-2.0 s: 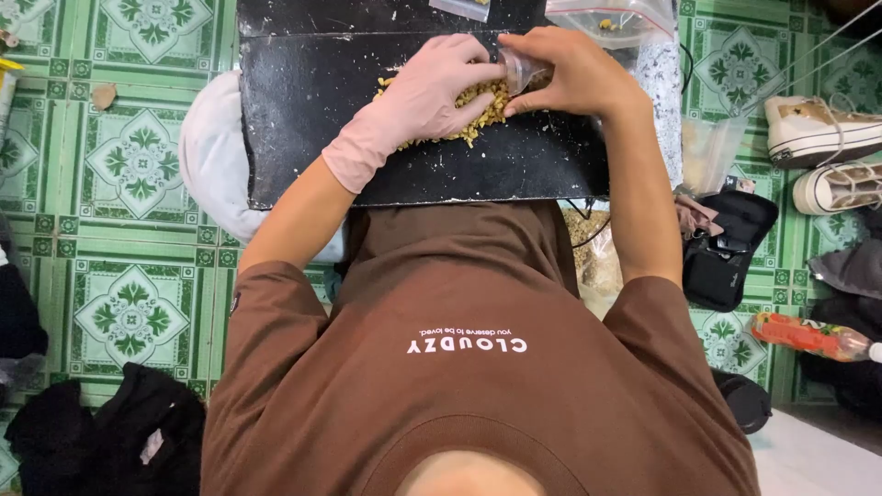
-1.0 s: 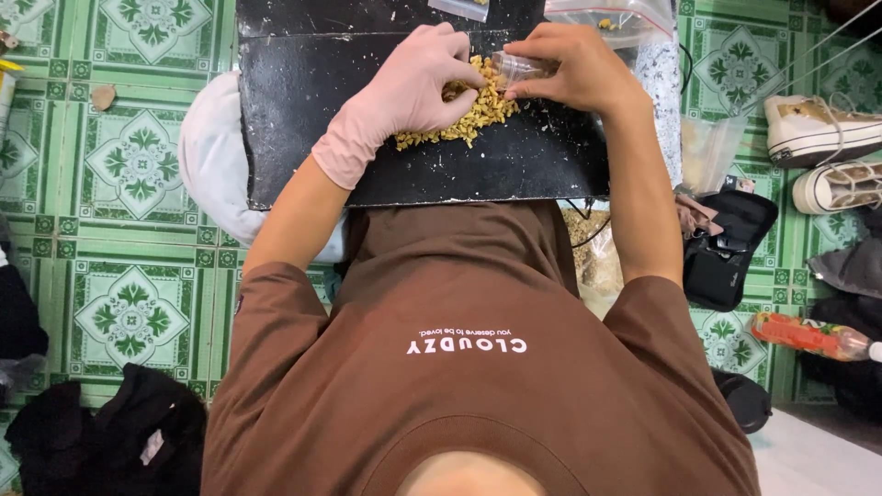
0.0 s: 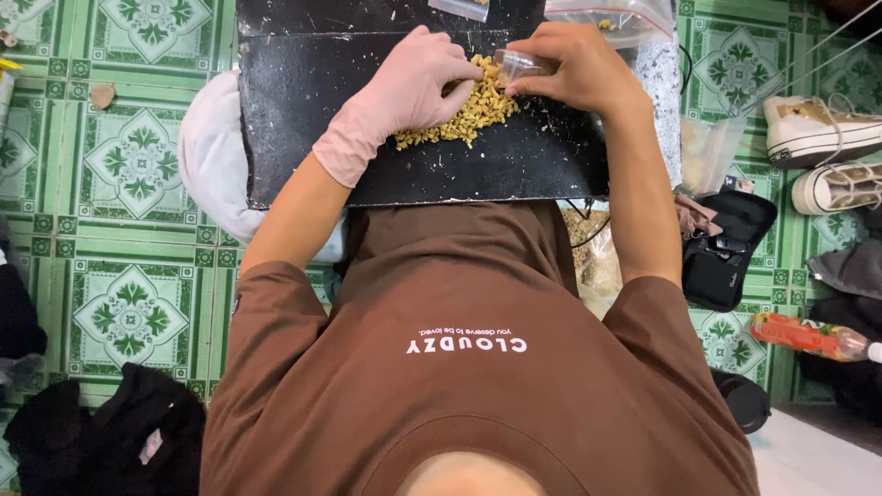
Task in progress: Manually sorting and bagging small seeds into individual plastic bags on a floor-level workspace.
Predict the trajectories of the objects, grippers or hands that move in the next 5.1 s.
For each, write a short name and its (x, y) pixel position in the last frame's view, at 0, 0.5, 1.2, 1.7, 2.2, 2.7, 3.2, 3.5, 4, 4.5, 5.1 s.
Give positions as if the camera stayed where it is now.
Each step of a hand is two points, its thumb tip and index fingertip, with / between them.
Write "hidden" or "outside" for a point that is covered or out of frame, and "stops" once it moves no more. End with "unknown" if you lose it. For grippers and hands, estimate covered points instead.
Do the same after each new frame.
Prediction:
small clear zip bag of seeds: (525, 68) (526, 67) (524, 67) (525, 74) (533, 61) (542, 36) (556, 34) (553, 39) (551, 38) (555, 42) (553, 60)
left hand: (466, 81)/(473, 81) (473, 84)/(485, 82) (457, 86)/(459, 93) (471, 92)/(493, 86) (468, 46)/(487, 13) (490, 91)/(491, 50) (482, 81)/(492, 53) (483, 88)/(492, 50) (491, 115)/(502, 71) (498, 120)/(513, 77) (501, 130)/(514, 81)
right hand: (509, 93)/(510, 48) (508, 94)/(509, 49) (508, 94)/(509, 49) (508, 100)/(505, 53) (517, 78)/(508, 29) (547, 39)/(550, 7) (565, 31)/(564, 7) (542, 46)/(540, 17) (540, 38)/(546, 15) (566, 4)/outside (535, 96)/(531, 29)

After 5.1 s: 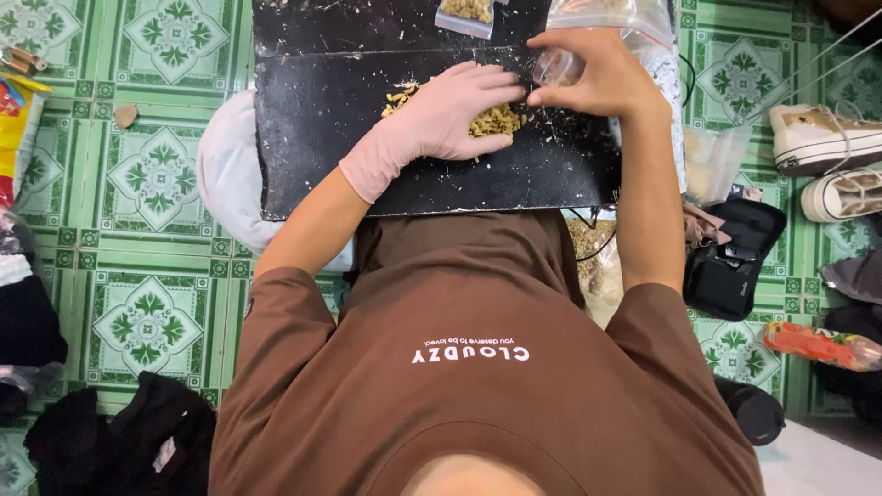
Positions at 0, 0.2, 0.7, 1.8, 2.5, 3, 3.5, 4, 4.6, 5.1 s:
small clear zip bag of seeds: (555, 69) (550, 87) (562, 106) (540, 97) (538, 57) (535, 54) (544, 79) (530, 91) stops
left hand: (505, 138)/(518, 89) (504, 140)/(518, 107) (501, 133)/(513, 110) (484, 91)/(495, 79) (486, 93)/(510, 55) (485, 93)/(509, 52) (475, 79)/(484, 57) (482, 98)/(486, 92) (487, 109)/(494, 101) (488, 121)/(508, 98)
right hand: (539, 104)/(533, 39) (536, 120)/(532, 62) (557, 132)/(542, 92) (527, 114)/(518, 83) (544, 62)/(544, 10) (535, 47)/(534, 22) (537, 99)/(531, 72) (516, 126)/(511, 67) (522, 114)/(515, 72) (521, 124)/(513, 72)

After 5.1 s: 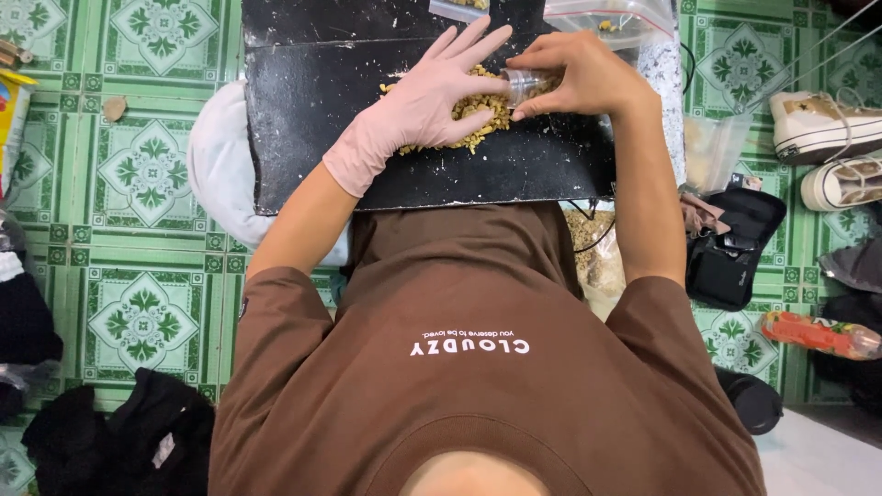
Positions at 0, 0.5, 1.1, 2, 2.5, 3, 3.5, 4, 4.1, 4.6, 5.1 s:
left hand: (486, 114)/(506, 90) (485, 119)/(500, 90) (490, 123)/(502, 87) (480, 112)/(477, 103) (480, 113)/(467, 105) (483, 119)/(479, 114) (479, 119)/(453, 118) (479, 112)/(450, 110) (478, 113)/(448, 113) (478, 101)/(443, 108) (477, 106)/(455, 101)

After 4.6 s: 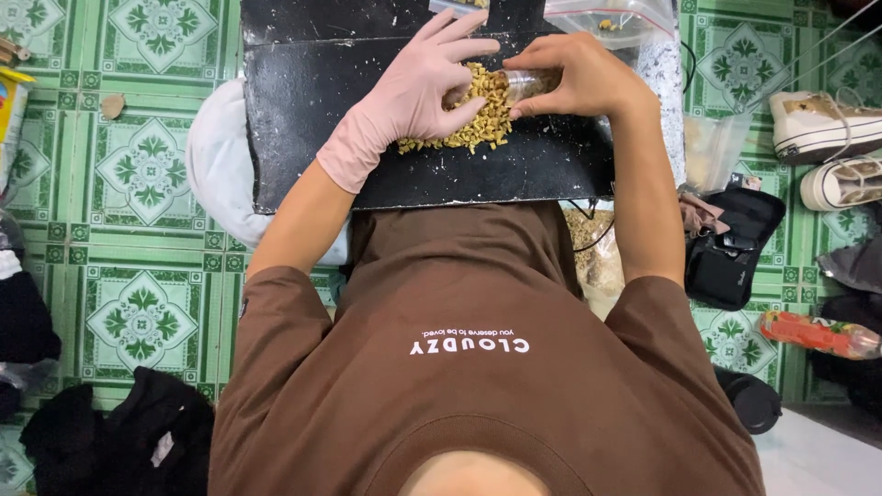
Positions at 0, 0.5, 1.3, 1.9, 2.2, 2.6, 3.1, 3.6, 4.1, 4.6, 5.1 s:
left hand: (477, 99)/(442, 106) (476, 103)/(454, 99) (481, 105)/(458, 99) (479, 113)/(452, 115) (479, 108)/(468, 98) (484, 114)/(486, 96) (478, 106)/(458, 101) (478, 113)/(456, 109) (481, 120)/(471, 112) (483, 122)/(494, 105) (483, 121)/(495, 102)

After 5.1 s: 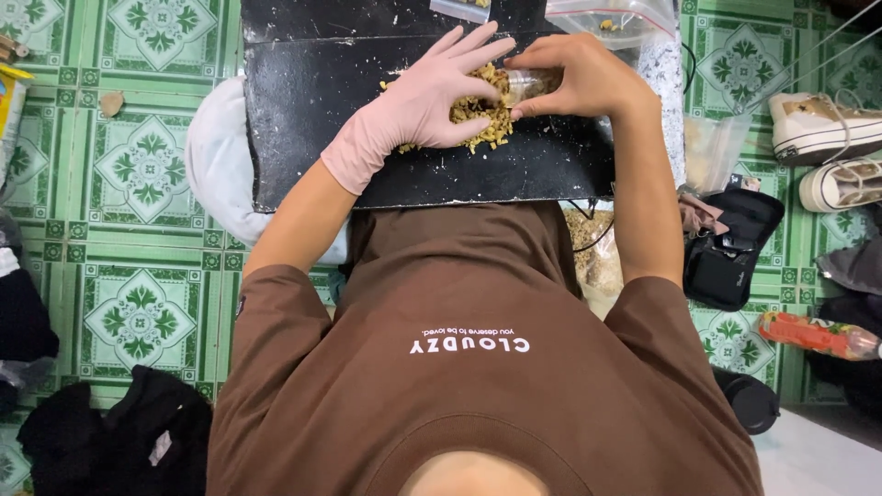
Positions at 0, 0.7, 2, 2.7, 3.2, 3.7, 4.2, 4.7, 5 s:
small clear zip bag of seeds: (533, 85) (534, 86) (534, 86) (533, 86) (531, 86) (551, 62) (552, 53) (576, 39) (569, 42)
pile of yellow seeds: (467, 109) (466, 109) (466, 110) (469, 111) (465, 111) (464, 112) (467, 108) (428, 98) (418, 95)
left hand: (484, 120)/(496, 102) (479, 109)/(462, 102) (483, 109)/(469, 100) (489, 120)/(515, 87) (481, 106)/(493, 33) (490, 113)/(506, 66) (501, 118)/(506, 81) (511, 146)/(535, 103) (513, 116)/(526, 91)
right hand: (517, 118)/(511, 65) (518, 118)/(510, 64) (517, 118)/(510, 63) (517, 116)/(511, 63) (516, 117)/(508, 64) (537, 82)/(531, 38) (560, 51)/(563, 5) (581, 11)/outside (573, 21)/outside

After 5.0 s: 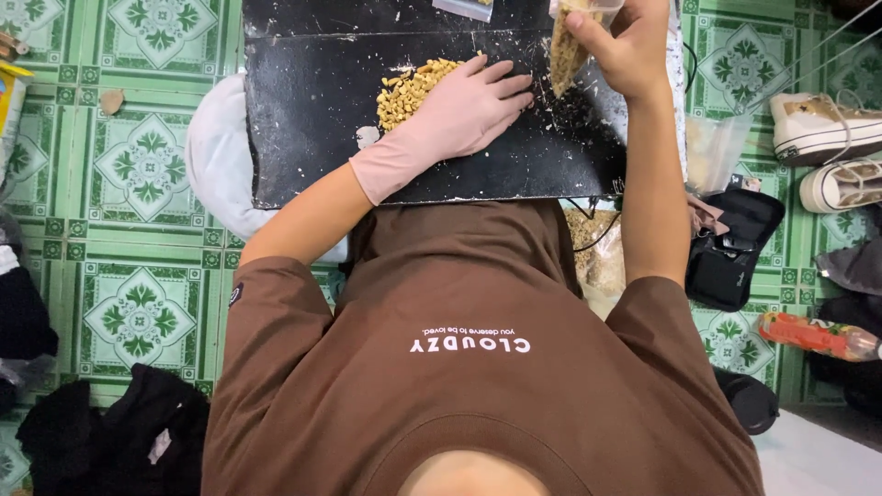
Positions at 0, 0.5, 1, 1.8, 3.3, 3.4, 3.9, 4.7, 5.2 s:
small clear zip bag of seeds: (571, 41) (576, 45) (575, 46) (546, 62) (544, 43) (549, 45) (574, 52) (525, 65) (521, 59)
pile of yellow seeds: (419, 94) (418, 92) (410, 91) (422, 99) (446, 116) stops
left hand: (514, 115)/(528, 90) (505, 134)/(533, 93) (499, 101)/(498, 74) (485, 101)/(473, 104) (483, 80)/(492, 47) (484, 96)/(502, 61) (486, 97)/(484, 90) (482, 84)/(502, 62) (484, 69)/(488, 58)
right hand: (575, 21)/outside (578, 16)/(583, 3) (570, 22)/(573, 7) (538, 80)/(525, 34) (535, 59)/(530, 14) (540, 57)/(536, 19) (557, 38)/(563, 19) (532, 87)/(510, 21) (545, 97)/(523, 36)

